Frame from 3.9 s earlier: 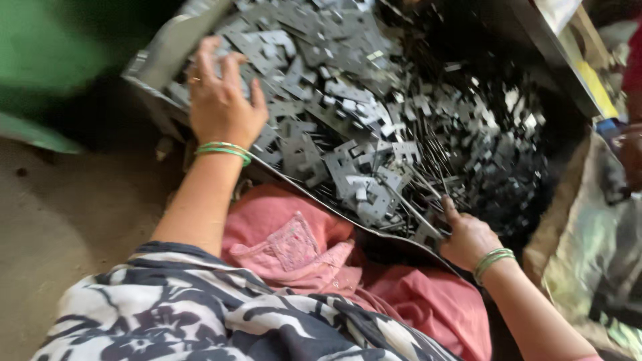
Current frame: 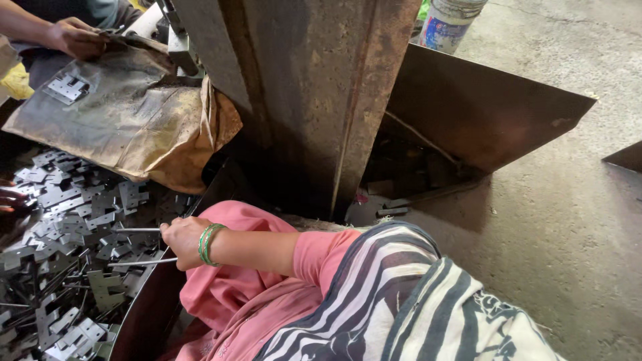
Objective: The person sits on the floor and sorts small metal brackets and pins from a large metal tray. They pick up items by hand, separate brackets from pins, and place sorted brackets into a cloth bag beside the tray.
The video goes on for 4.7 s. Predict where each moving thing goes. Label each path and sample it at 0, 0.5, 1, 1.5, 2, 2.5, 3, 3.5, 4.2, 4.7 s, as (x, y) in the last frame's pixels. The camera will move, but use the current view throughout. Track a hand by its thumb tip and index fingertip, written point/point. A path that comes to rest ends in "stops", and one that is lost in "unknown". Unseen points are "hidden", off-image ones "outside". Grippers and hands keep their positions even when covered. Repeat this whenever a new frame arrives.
bent U-shaped wire tool: (140, 247) (177, 240) (145, 245) outside outside outside outside stops
notched metal bracket: hidden hidden hidden hidden hidden hidden (108, 315) (121, 293) (140, 274) (142, 242)
left hand: (61, 338)/(42, 339) outside outside (138, 348)/(127, 352) (128, 329)/(104, 328) (155, 307)/(140, 305) (137, 339)/(103, 342) (90, 352)/(88, 351) outside outside
right hand: (186, 257)/(172, 233) (206, 250)/(205, 236) (196, 248)/(185, 217) (124, 334)/(90, 310) outside/(62, 355) outside (163, 269)/(140, 258) (168, 269)/(151, 266) (169, 259)/(162, 249) (146, 209)/(151, 213)

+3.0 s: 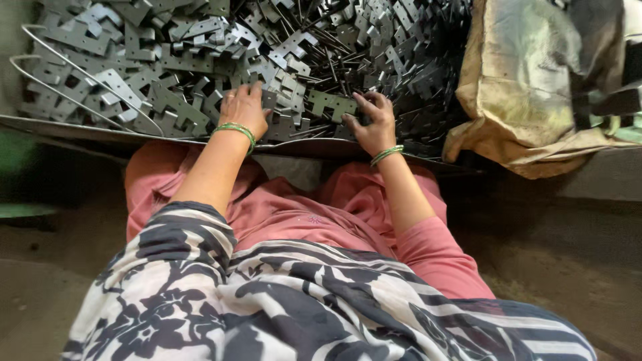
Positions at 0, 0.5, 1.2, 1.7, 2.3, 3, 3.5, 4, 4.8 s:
notched metal bracket: (263, 96) (286, 106) (220, 112) (168, 101) (323, 87) (554, 63) stops
notched metal bracket: (331, 104) (356, 112) (383, 125) (406, 109) (334, 94) (551, 62) stops
notched metal bracket: hidden hidden hidden hidden hidden (305, 83) (341, 94) (265, 47) (574, 78)
notched metal bracket: hidden hidden hidden hidden hidden (358, 120) (380, 123) (400, 111) (572, 78)
left hand: (270, 111)/(259, 80) (274, 89)/(274, 86) (250, 138)/(225, 124) (177, 78)/(184, 78) (315, 99)/(315, 96) (286, 86)/(293, 80) (341, 107)/(325, 96) (285, 52)/(287, 46) (314, 141)/(313, 124)
right hand: (348, 116)/(357, 92) (347, 120)/(349, 104) (366, 123)/(380, 116) (423, 90)/(415, 94) (342, 119)/(331, 94) (370, 133)/(373, 114) (384, 123)/(389, 107) (409, 123)/(419, 104) (540, 69)/(548, 60)

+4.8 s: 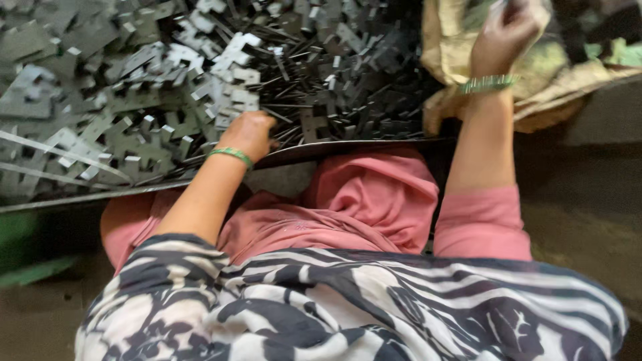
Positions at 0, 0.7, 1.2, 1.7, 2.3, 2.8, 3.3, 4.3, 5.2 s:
notched metal bracket: (522, 12) outside outside outside outside outside outside hidden hidden
notched metal bracket: (522, 12) outside outside outside outside outside outside hidden hidden
notched metal bracket: hidden (274, 110) (190, 77) (299, 91) (256, 76) (310, 67) outside outside outside
notched metal bracket: hidden hidden (343, 65) (400, 83) (362, 87) (310, 67) outside outside outside
left hand: (276, 145)/(271, 129) (252, 118)/(262, 79) (212, 99)/(198, 67) (284, 101)/(290, 91) (278, 75)/(282, 65) (283, 85)/(285, 77) (249, 127)/(242, 75) (174, 62)/(183, 62) (247, 97)/(243, 86)
right hand: (490, 8)/outside (329, 106)/(307, 90) (364, 60)/(371, 52) (414, 60)/(410, 59) (365, 84)/(366, 63) (332, 87)/(326, 51) outside (346, 81)/(346, 57) (348, 76)/(332, 60)

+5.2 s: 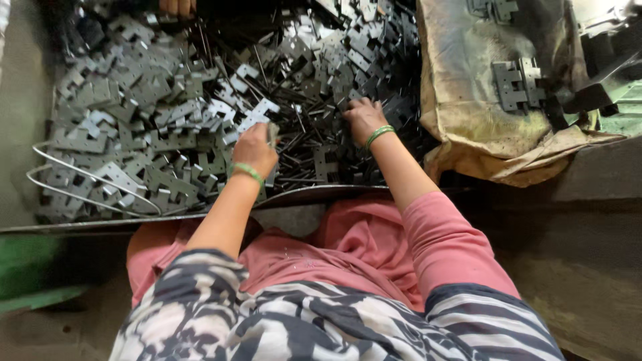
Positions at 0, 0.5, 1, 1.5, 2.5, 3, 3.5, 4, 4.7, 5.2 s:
notched metal bracket: (271, 133) (213, 167) (248, 181) (315, 129) (494, 81) (494, 81) (494, 81) hidden hidden hidden
notched metal bracket: (351, 104) (342, 132) (362, 136) (324, 131) (494, 81) (494, 81) (494, 81) hidden hidden hidden
notched metal bracket: hidden hidden hidden hidden (281, 106) (248, 129) (295, 118) (249, 124) (305, 161) (531, 85)
notched metal bracket: hidden hidden hidden hidden hidden (345, 128) (337, 122) (361, 120) (308, 163) (531, 85)
left hand: (271, 143)/(269, 134) (223, 152)/(218, 147) (258, 164)/(267, 151) (300, 152)/(307, 125) (265, 119)/(261, 111) (236, 116)/(235, 108) (293, 131)/(288, 120) (258, 113)/(259, 109) (288, 133)/(309, 142) (274, 148)/(266, 111)
right hand: (359, 132)/(346, 118) (356, 137)/(357, 118) (349, 146)/(347, 140) (335, 147)/(337, 117) (357, 136)/(341, 120) (353, 141)/(341, 130) (351, 130)/(346, 117) (370, 133)/(376, 116) (316, 181)/(311, 159) (506, 80)/(519, 73)

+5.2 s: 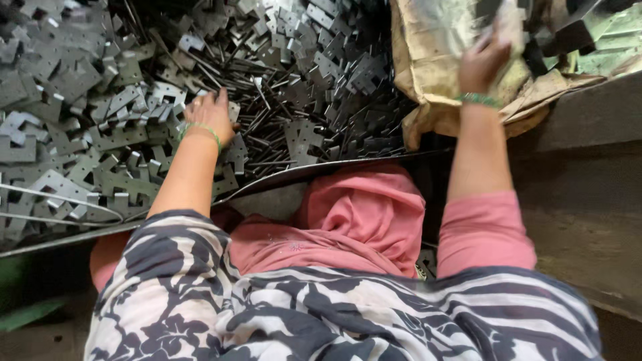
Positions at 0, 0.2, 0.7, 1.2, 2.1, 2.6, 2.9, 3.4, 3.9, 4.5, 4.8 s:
notched metal bracket: (508, 25) (481, 21) (472, 26) hidden hidden hidden hidden hidden hidden hidden hidden
notched metal bracket: (508, 25) (481, 21) (472, 26) hidden hidden hidden hidden hidden hidden hidden hidden
notched metal bracket: hidden (191, 95) (183, 112) (275, 117) (303, 94) (458, 14) (472, 32) (472, 32) hidden hidden hidden
notched metal bracket: (302, 140) (302, 140) (300, 138) (312, 120) (311, 92) (459, 14) (472, 32) (472, 32) hidden hidden hidden
notched metal bracket: hidden hidden hidden hidden hidden hidden hidden (210, 88) (266, 135) (220, 118) (269, 136)
notched metal bracket: hidden hidden hidden hidden hidden hidden hidden (353, 68) (361, 90) (333, 112) (273, 135)
left hand: (237, 129)/(221, 88) (228, 121)/(213, 101) (183, 89)/(186, 88) (268, 116)/(272, 106) (306, 120)/(304, 106) (296, 147)/(308, 143) (290, 128)/(301, 122) (227, 99)/(232, 75) (256, 134)/(262, 130) (215, 93)/(225, 96) (233, 116)/(267, 115)
right hand: (480, 21)/(494, 11) (485, 43)/(481, 10) (307, 135)/(311, 117) (318, 124)/(317, 117) (332, 107)/(327, 82) (458, 43)/(457, 11) (346, 98)/(352, 66) (353, 78)/(352, 71) (385, 90)/(390, 83) (349, 128)/(342, 111) (296, 157)/(290, 132)

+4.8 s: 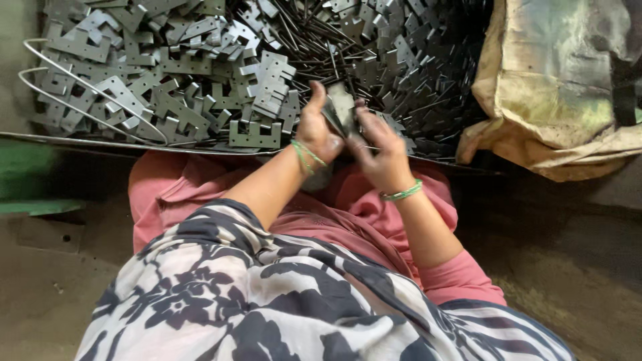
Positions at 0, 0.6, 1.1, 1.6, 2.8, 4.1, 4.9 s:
notched metal bracket: (339, 110) (437, 73) (491, 62) (550, 50) hidden hidden hidden
notched metal bracket: (343, 110) (437, 73) (491, 62) (550, 50) hidden hidden hidden
notched metal bracket: (273, 75) (273, 75) (276, 76) (296, 96) (286, 46) (289, 58) (449, 80)
notched metal bracket: hidden (398, 136) (398, 136) (387, 119) (362, 126) (382, 122) (432, 90)
left hand: (311, 80)/(344, 89) (343, 88)/(321, 71) (273, 110)/(253, 87) (291, 98)/(288, 82) (322, 54)/(325, 44) (296, 30)/(303, 30) (315, 103)/(292, 77)
right hand: (358, 139)/(363, 112) (449, 90)/(445, 76) (514, 66)/(516, 48) (397, 126)/(392, 113) (360, 126)/(362, 115) (380, 124)/(385, 113) (450, 102)/(456, 81)

